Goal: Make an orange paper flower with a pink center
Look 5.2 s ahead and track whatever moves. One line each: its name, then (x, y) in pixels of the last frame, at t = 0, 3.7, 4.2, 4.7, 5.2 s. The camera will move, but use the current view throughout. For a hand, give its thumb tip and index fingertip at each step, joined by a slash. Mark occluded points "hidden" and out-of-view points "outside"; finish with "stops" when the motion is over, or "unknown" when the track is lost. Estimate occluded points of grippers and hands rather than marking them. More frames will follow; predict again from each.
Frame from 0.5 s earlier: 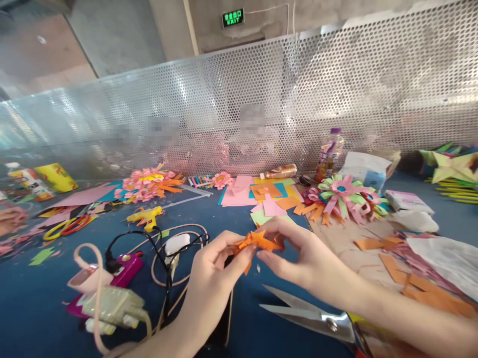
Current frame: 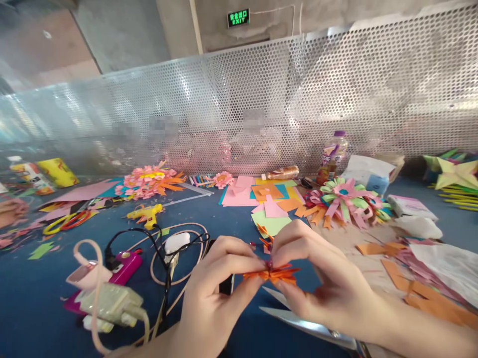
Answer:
orange folded paper flower: (270, 274) (300, 315) (309, 322) (309, 317) (297, 305)
left hand: (258, 276)/(268, 275) (298, 307)/(303, 306) (302, 308)/(310, 316) (294, 316)/(304, 317) (290, 305)/(293, 311)

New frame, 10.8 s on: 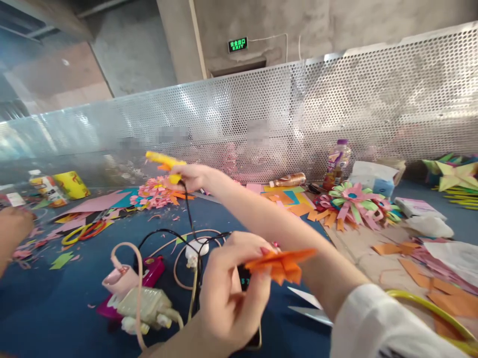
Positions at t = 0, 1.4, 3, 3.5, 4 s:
orange folded paper flower: (281, 264) (277, 241) (292, 261) (294, 261) (294, 258)
yellow hot glue gun: (167, 165) (393, 264) hidden hidden (406, 291)
left hand: (263, 270)/(266, 252) (274, 233)/(274, 233) (283, 256)/(298, 259) (283, 256)/(295, 255) (283, 258)/(294, 256)
right hand: (160, 169)/(160, 172) (347, 277)/(337, 271) unknown

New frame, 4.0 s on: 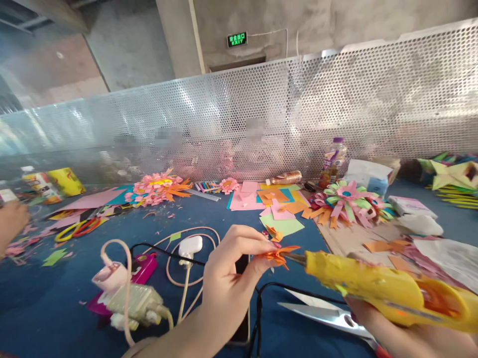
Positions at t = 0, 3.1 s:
orange folded paper flower: (279, 256) (264, 253)
left hand: (269, 256)/(278, 254) (259, 253)/(263, 251)

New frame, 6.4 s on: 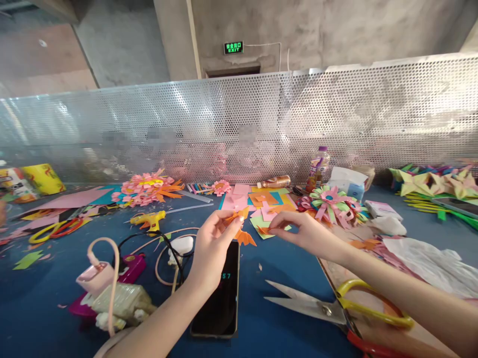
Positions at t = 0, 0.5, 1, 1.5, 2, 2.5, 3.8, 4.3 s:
orange folded paper flower: (240, 222) (251, 233) (257, 238) (258, 238) (257, 239) (254, 236) (258, 237) (260, 238)
left hand: (242, 219)/(238, 216) (254, 229)/(250, 227) (259, 235)/(255, 232) (261, 235)/(257, 232) (260, 236)/(255, 233) (256, 232)/(254, 230) (258, 234)/(254, 230) (259, 237)/(256, 234)
right hand: (272, 230)/(271, 233) (275, 224)/(279, 214) (279, 228)/(287, 221) (277, 229)/(286, 225) (275, 229)/(286, 226) (267, 231)/(269, 224) (269, 234)/(265, 247) (269, 237)/(264, 231)

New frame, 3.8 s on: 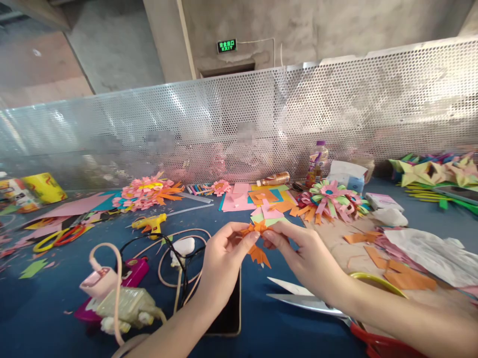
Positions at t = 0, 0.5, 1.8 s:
orange folded paper flower: (257, 236) (259, 236) (270, 255)
small folded orange paper petal: (262, 228) (265, 229) (281, 256)
left hand: (257, 233)/(253, 228) (258, 236)/(255, 233) (265, 256)/(267, 254)
right hand: (267, 232)/(264, 245) (268, 235)/(262, 230) (279, 261)/(277, 255)

